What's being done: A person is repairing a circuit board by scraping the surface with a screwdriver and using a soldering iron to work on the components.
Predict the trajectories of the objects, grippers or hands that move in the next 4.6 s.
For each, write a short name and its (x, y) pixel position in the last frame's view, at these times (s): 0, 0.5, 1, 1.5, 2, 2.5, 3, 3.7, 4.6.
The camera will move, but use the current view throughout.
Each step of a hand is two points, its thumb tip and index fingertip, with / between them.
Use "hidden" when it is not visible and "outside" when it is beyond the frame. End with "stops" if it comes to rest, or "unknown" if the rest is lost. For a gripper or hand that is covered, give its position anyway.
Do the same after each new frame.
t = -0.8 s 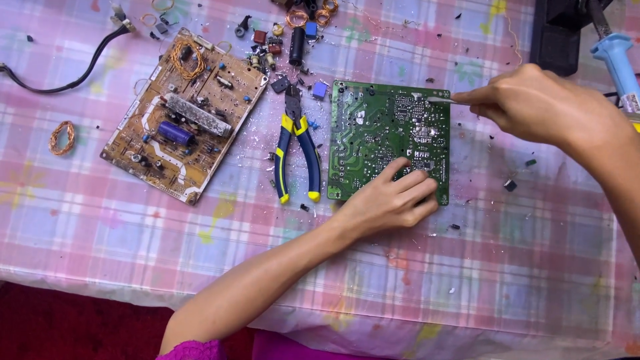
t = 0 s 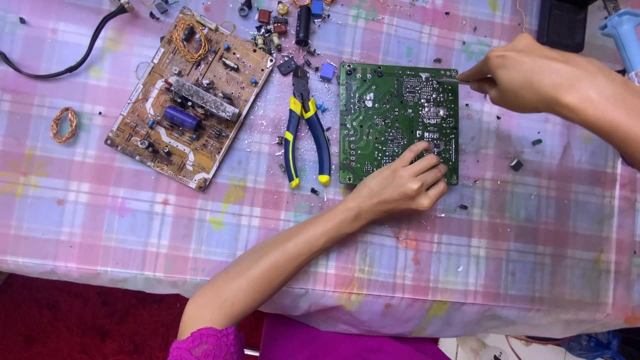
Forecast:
green circuit board: (399, 124) (395, 124) (396, 126) (396, 126) (397, 128) (403, 117) (407, 96) (414, 84) (414, 84)
yellow-handled screwdriver: (462, 82) (458, 81) (455, 81) (461, 82) (458, 84) (499, 76) (495, 123) (448, 143) (393, 110)
light blue soldering iron: (622, 30) (622, 30) (622, 30) (622, 30) (622, 30) (622, 30) (622, 30) (622, 30) outside
left hand: (437, 172)/(432, 183) (434, 168)/(431, 182) (431, 166)/(429, 184) (432, 165)/(430, 183) (433, 165)/(431, 183) (415, 166)/(426, 174) (376, 168)/(412, 142) (467, 215)/(478, 215) (369, 121)/(356, 91)
right hand: (478, 83)/(460, 81) (484, 82)/(454, 75) (499, 85)/(454, 73) (470, 84)/(459, 80) (469, 85)/(454, 82) (496, 82)/(488, 69) (499, 130)/(479, 116) (463, 109)/(446, 95) outside

